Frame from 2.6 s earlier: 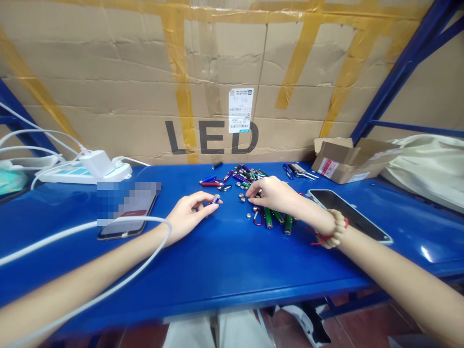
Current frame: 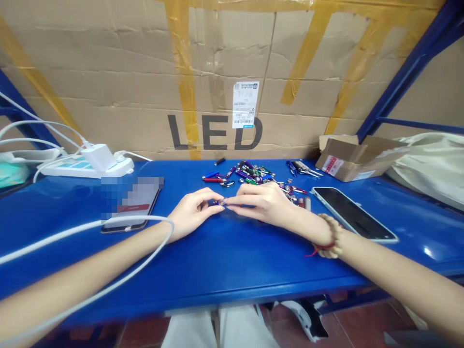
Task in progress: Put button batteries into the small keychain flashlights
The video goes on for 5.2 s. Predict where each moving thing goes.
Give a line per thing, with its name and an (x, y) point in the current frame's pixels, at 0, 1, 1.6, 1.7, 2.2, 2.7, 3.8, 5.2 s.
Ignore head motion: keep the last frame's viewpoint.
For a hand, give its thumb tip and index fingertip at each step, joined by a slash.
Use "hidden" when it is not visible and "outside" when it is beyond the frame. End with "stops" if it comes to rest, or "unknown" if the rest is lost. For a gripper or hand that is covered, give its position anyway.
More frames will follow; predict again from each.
left hand: (224, 205)/(225, 205) (221, 194)/(221, 198) (226, 203)/(223, 201) (226, 204)/(223, 201) (226, 204)/(224, 205) (227, 204)/(226, 203) (221, 198)/(214, 190) (227, 204)/(226, 201)
right hand: (233, 207)/(225, 202) (258, 179)/(259, 181) (259, 192)/(259, 191) (259, 193)/(260, 192) (257, 194)/(260, 197) (258, 192)/(261, 195) (260, 193)/(261, 188) (258, 197)/(259, 198)

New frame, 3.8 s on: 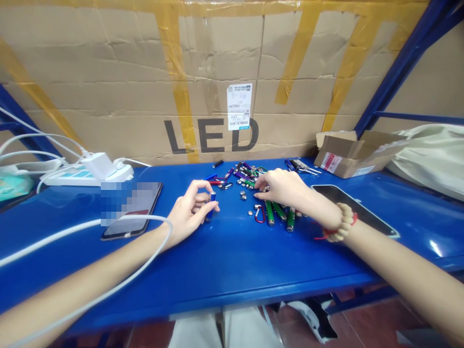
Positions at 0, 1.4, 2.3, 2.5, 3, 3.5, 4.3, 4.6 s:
blue keychain flashlight: (211, 205) (214, 205) (216, 204) (217, 205) (217, 203) (216, 200) (205, 192) (204, 191)
silver button battery: hidden (253, 198) (220, 200) (220, 201) hidden hidden hidden hidden
left hand: (217, 201)/(210, 193) (223, 207)/(223, 204) (225, 209)/(224, 210) (224, 208)/(225, 209) (222, 206)/(224, 206) (221, 203)/(222, 204) (212, 190)/(216, 198) (210, 190)/(215, 197)
right hand: (258, 194)/(258, 188) (256, 198)/(257, 199) (228, 205)/(225, 201) (228, 207)/(226, 204) (234, 195)/(232, 186) (244, 198)/(242, 199) (245, 195)/(238, 199) (240, 195)/(233, 199)

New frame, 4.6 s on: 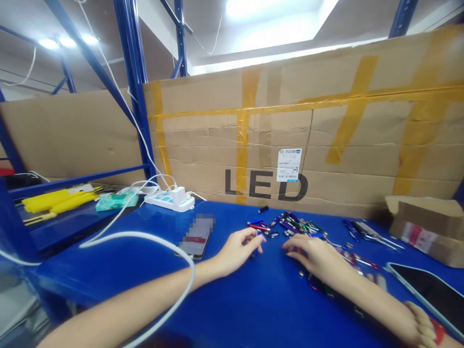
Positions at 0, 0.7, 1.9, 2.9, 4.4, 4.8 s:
blue keychain flashlight: (258, 236) (269, 255) (269, 250) (270, 261) (254, 235) (257, 238)
left hand: (265, 237)/(266, 244) (274, 260)/(279, 257) (273, 254)/(276, 256) (274, 264)/(281, 264) (265, 236)/(260, 242) (268, 239)/(264, 244)
right hand: (291, 249)/(283, 251) (282, 253)/(272, 252) (282, 252)/(276, 252) (285, 261)/(288, 268) (308, 237)/(326, 252) (355, 246)/(352, 243)

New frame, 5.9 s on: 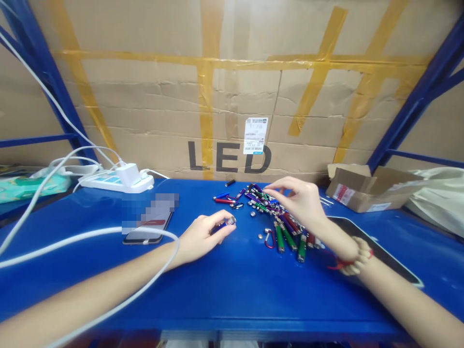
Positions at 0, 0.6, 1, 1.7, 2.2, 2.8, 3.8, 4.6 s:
blue keychain flashlight: (225, 223) (229, 227) (231, 232) (233, 240) (226, 229) (221, 221) (210, 216) (215, 221)
silver flashlight end cap: (264, 190) (238, 221) (238, 230) (240, 238) (236, 224) (228, 216) (216, 200) (216, 206)
blue carabiner clip: hidden hidden hidden hidden hidden hidden (282, 202) (243, 211)
left hand: (234, 225)/(233, 228) (233, 229)/(239, 227) (233, 233)/(241, 233) (237, 242)/(243, 246) (234, 228)/(235, 227) (233, 220)/(227, 224) (219, 201)/(220, 210) (232, 210)/(223, 220)
right hand: (267, 190)/(268, 191) (243, 219)/(241, 222) (241, 230)/(243, 231) (238, 236)/(249, 260) (256, 201)/(257, 222) (283, 195)/(275, 191) (285, 204)/(284, 204) (249, 211)/(239, 203)

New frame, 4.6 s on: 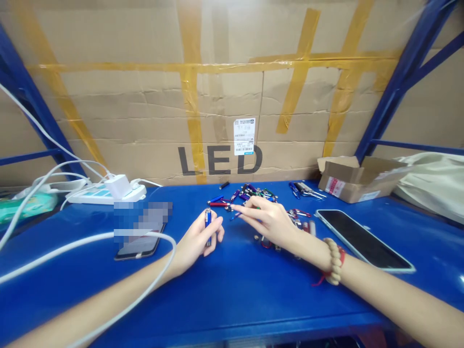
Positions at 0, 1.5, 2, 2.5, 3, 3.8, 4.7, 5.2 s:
blue keychain flashlight: (208, 227) (209, 226) (209, 227) (209, 228) (211, 233) (216, 237) (215, 231) (214, 232)
silver flashlight end cap: (208, 212) (212, 216) (213, 218) (213, 218) (217, 226) (223, 230) (221, 226) (221, 225)
blue carabiner clip: (236, 214) (230, 241) (228, 235) (228, 234) (230, 232) (230, 223) (229, 227) (233, 223)
left hand: (224, 214)/(216, 225) (228, 230)/(214, 231) (224, 224)/(216, 236) (222, 222)/(215, 233) (225, 227)/(218, 239) (228, 233)/(221, 246) (227, 228)/(216, 242) (227, 228)/(222, 236)
right hand: (242, 214)/(232, 207) (238, 234)/(222, 228) (229, 238)/(222, 221) (229, 239)/(223, 230) (230, 238)/(232, 241) (235, 231)/(230, 224) (233, 235)/(227, 229) (234, 226)/(227, 224)

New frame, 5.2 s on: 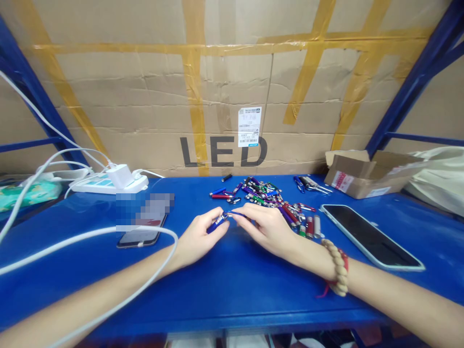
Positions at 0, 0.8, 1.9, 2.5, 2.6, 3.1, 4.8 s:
blue keychain flashlight: (216, 223) (255, 190) (331, 175) (323, 182) stops
silver flashlight end cap: (223, 217) (257, 179) hidden hidden hidden hidden hidden
blue carabiner clip: (235, 216) (262, 172) (330, 164) hidden hidden hidden hidden
left hand: (229, 220)/(224, 227) (222, 208)/(217, 205) (215, 211)/(216, 205) stops
right hand: (237, 219)/(229, 216) (269, 173)/(257, 173) (333, 164)/(325, 164) (325, 175)/(326, 177) (326, 178)/(327, 179) (334, 182)/(329, 180) (313, 183)/(328, 184)

